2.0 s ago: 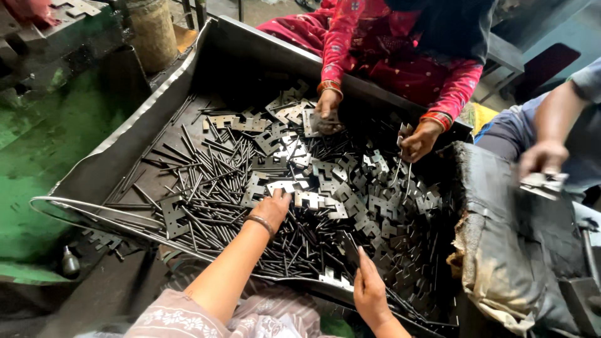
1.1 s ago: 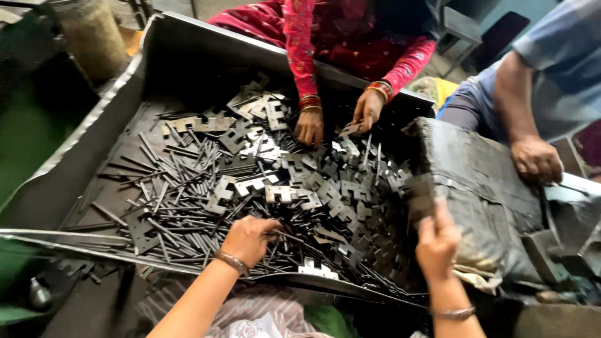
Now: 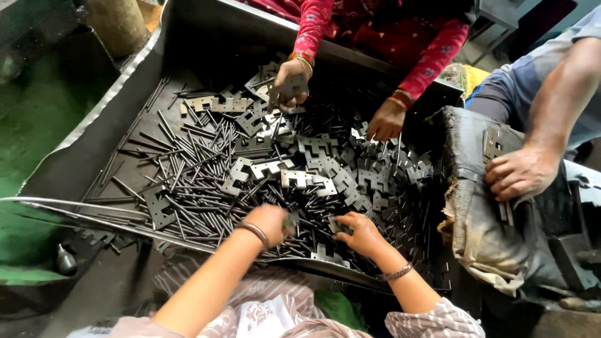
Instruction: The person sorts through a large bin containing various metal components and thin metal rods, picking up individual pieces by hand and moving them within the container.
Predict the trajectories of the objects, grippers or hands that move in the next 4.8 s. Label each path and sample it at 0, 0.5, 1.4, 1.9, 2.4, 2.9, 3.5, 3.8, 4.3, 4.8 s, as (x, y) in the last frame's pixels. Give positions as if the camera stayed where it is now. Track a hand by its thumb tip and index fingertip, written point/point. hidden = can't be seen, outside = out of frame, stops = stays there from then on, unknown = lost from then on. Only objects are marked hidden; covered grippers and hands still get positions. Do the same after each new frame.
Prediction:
notched metal hinge plate: (289, 223) (279, 212) (293, 228) (345, 232) (331, 231) (476, 175) (492, 204) (492, 204) hidden hidden
notched metal hinge plate: (340, 225) (376, 208) (299, 233) (354, 229) (340, 228) (483, 176) (507, 212) (507, 212) hidden hidden
notched metal hinge plate: hidden hidden hidden hidden hidden hidden hidden hidden (247, 205) (319, 205)
notched metal hinge plate: hidden hidden hidden hidden hidden (332, 229) (328, 223) (343, 219) (364, 201) (331, 209)
left hand: (291, 225)/(287, 219) (268, 216)/(272, 209) (289, 204)/(309, 214) (258, 201)/(259, 196) (259, 201)/(257, 193) (270, 235)/(271, 225) (257, 242)/(262, 232) (262, 235)/(266, 234) (250, 187)/(261, 187) (321, 202)/(327, 209)
right hand: (336, 237)/(336, 219) (390, 200)/(388, 200) (311, 259)/(298, 237) (365, 243)/(357, 222) (345, 245)/(347, 227) (480, 198)/(490, 176) (335, 228)/(343, 209) (349, 223)/(348, 215) (369, 213)/(372, 196) (338, 230)/(337, 206)

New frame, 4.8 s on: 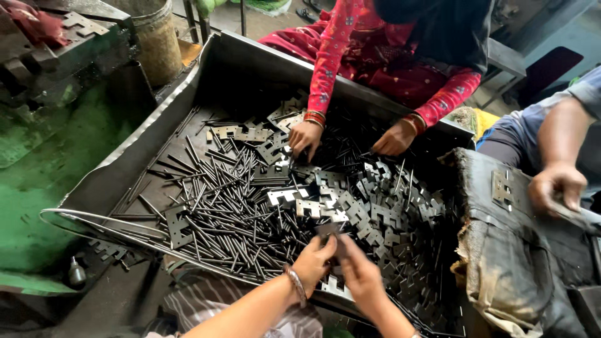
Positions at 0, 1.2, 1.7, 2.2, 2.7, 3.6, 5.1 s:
notched metal hinge plate: (326, 235) (372, 250) (500, 227) (495, 247) (495, 247) hidden hidden
notched metal hinge plate: (336, 240) (378, 253) (502, 231) (506, 250) (506, 250) hidden hidden
notched metal hinge plate: hidden (225, 227) (237, 222) (271, 220) (260, 201) (305, 268) (360, 243)
notched metal hinge plate: hidden hidden hidden (355, 261) (368, 260) (312, 262) (366, 246)
left hand: (327, 233)/(333, 240) (205, 206)/(218, 201) (245, 222)/(235, 203) (270, 228)/(266, 220) (255, 208)/(254, 204) (304, 274)/(302, 257) (286, 263)/(282, 259)
right hand: (343, 262)/(343, 238) (387, 267)/(388, 247) (499, 256)/(507, 231) (363, 274)/(356, 258) (374, 262)/(376, 243) (329, 272)/(328, 244) (367, 262)/(371, 242)

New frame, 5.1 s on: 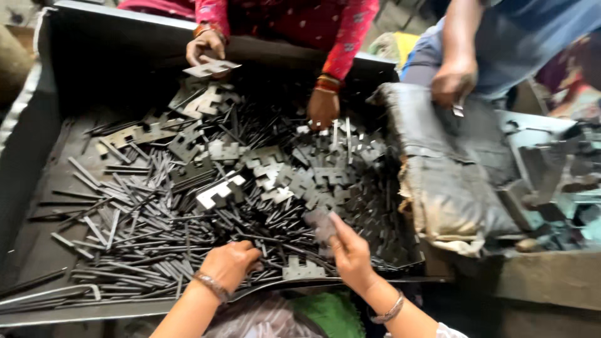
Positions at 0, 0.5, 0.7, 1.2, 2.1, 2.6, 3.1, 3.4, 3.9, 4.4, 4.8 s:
notched metal hinge plate: (318, 228) (442, 159) (448, 173) (448, 173) (448, 173) hidden hidden hidden hidden hidden hidden
notched metal hinge plate: (325, 230) (445, 161) (461, 174) (461, 174) (461, 174) hidden hidden hidden hidden hidden hidden
notched metal hinge plate: hidden (237, 219) (199, 220) (257, 199) (290, 232) (365, 192) (419, 181) (453, 174) hidden hidden hidden
notched metal hinge plate: hidden hidden hidden (336, 226) (297, 224) (374, 189) (429, 181) (465, 175) hidden hidden hidden
notched metal hinge plate: hidden hidden hidden hidden hidden hidden hidden (258, 199) (266, 239) (262, 260) (250, 241)
notched metal hinge plate: hidden hidden hidden hidden hidden hidden hidden hidden hidden (348, 228) (376, 213)
left hand: (255, 262)/(250, 259) (226, 244)/(215, 214) (207, 245)/(195, 212) (266, 209)/(268, 198) (276, 208)/(292, 207) (303, 193)/(301, 181) (293, 241)/(297, 234) (249, 210)/(245, 199) (261, 238)/(265, 230) (251, 263)/(254, 251) (265, 238)/(264, 230)
right hand: (336, 234)/(335, 212) (445, 177)/(448, 150) (391, 188)/(389, 179) (341, 238)/(337, 219) (312, 238)/(306, 215) (380, 203)/(379, 182) (453, 177)/(459, 157) (347, 176)/(341, 159) (353, 225)/(353, 204) (356, 211)/(352, 205) (378, 180)/(356, 182)

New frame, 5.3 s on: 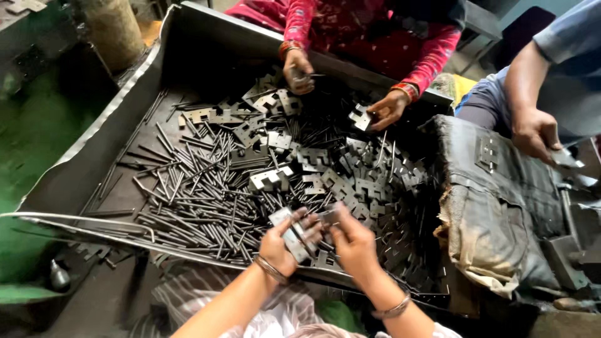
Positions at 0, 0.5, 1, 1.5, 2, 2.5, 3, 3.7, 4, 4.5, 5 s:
notched metal hinge plate: (291, 235) (362, 233) (493, 194) (486, 211) (486, 211) (486, 211) hidden hidden hidden hidden hidden
notched metal hinge plate: (325, 219) (372, 232) (495, 197) (495, 213) (495, 213) (495, 213) hidden hidden hidden hidden hidden
notched metal hinge plate: hidden hidden (303, 206) (277, 187) (300, 229) (303, 236) (321, 217) (302, 231) (394, 217) (437, 217) (476, 217)
notched metal hinge plate: hidden hidden hidden hidden (364, 214) (386, 215) (394, 228) (308, 233) (402, 217) (446, 218) (488, 219)
notched metal hinge plate: (271, 178) (271, 178) (271, 178) (271, 178) (271, 178) (271, 178) (271, 178) (271, 178) (271, 178) (273, 172) (290, 205)
left hand: (286, 212)/(301, 210) (323, 211)/(320, 197) (305, 219)/(312, 209) (263, 203)/(261, 189) (284, 230)/(291, 225) (300, 226)/(302, 226) (324, 227)/(320, 222) (297, 211)/(314, 220) (307, 200)/(298, 191) (264, 183)/(241, 169) (274, 201)/(284, 192)
right hand: (331, 233)/(336, 205) (373, 254)/(374, 232) (493, 226)/(504, 198) (344, 225)/(360, 202) (357, 225)/(367, 208) (395, 212)/(391, 206) (401, 218)/(383, 207) (315, 256)/(312, 223) (407, 226)/(401, 210) (457, 208)/(457, 190) (365, 217)/(378, 205)

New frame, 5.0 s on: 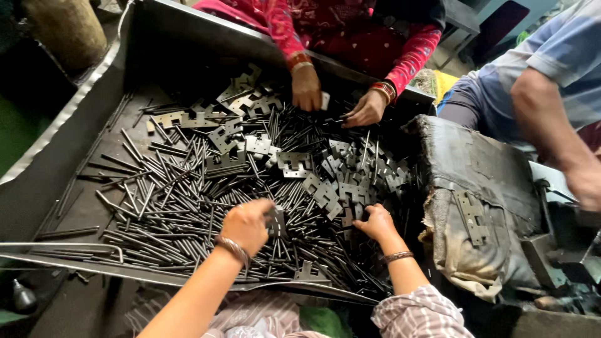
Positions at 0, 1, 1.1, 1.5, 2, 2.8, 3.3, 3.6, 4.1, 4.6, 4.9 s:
notched metal hinge plate: (276, 222) (266, 247) (265, 250) (193, 227) (275, 259) (483, 204) (481, 219) (481, 219) (481, 219) (481, 219) hidden
notched metal hinge plate: hidden (305, 226) (310, 226) (342, 246) (283, 258) (487, 205) (492, 221) (492, 221) (492, 221) (492, 221) hidden
notched metal hinge plate: hidden hidden hidden (236, 252) (235, 252) (251, 236) (263, 236) (270, 236) (212, 231) (285, 218) (285, 202)
notched metal hinge plate: hidden hidden hidden hidden hidden hidden hidden (381, 237) (366, 255) (362, 258) (363, 236)
left hand: (261, 214)/(270, 205) (251, 244)/(259, 239) (260, 244)/(264, 236) (225, 237)/(218, 202) (264, 219)/(286, 224) (254, 256)/(240, 222) (243, 246)/(242, 236) (263, 235)/(262, 234) (233, 233)/(232, 200) (275, 215)/(274, 213) (276, 196)/(278, 192)
right hand: (355, 223)/(368, 210) (330, 230)/(315, 220) (337, 230)/(325, 223) (353, 252)/(350, 238) (301, 266)/(300, 247) (478, 218)/(485, 201) (393, 255)/(384, 250) (387, 239)/(387, 231) (378, 263)/(369, 248) (374, 268)/(370, 256) (374, 249)/(371, 232)

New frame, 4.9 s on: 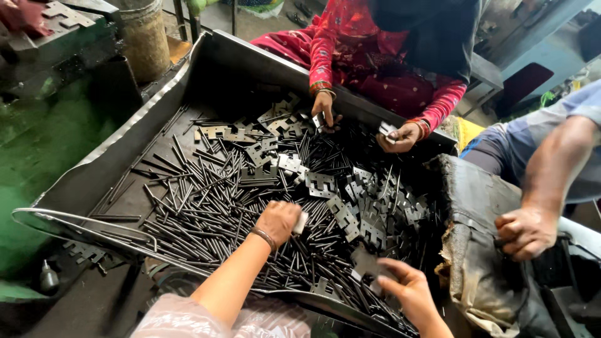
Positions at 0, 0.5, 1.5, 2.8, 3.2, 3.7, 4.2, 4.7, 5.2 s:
notched metal hinge plate: (300, 222) (308, 263) (494, 258) (494, 258) (494, 258) hidden hidden hidden hidden
notched metal hinge plate: (370, 268) (315, 270) (507, 263) (507, 263) (507, 263) hidden hidden hidden hidden
notched metal hinge plate: hidden hidden (347, 214) (345, 212) (306, 242) (280, 249) (288, 252) (283, 243) (241, 227)
notched metal hinge plate: hidden hidden hidden hidden hidden (351, 194) (373, 225) (379, 227) (348, 206)
left hand: (292, 215)/(295, 211) (298, 240)/(316, 244) (290, 268)/(286, 237) (289, 269)/(284, 258) (288, 270)/(282, 247) (284, 271)/(274, 241) (286, 271)/(277, 232) (284, 253)/(276, 236) (241, 218)/(249, 209)
right hand: (381, 280)/(379, 263) (324, 284)/(328, 260) (386, 236)/(392, 215) (348, 222)/(357, 217) (325, 253)/(325, 244) (341, 214)/(353, 197) (384, 219)/(377, 214) (377, 234)/(385, 218) (347, 218)/(351, 209)

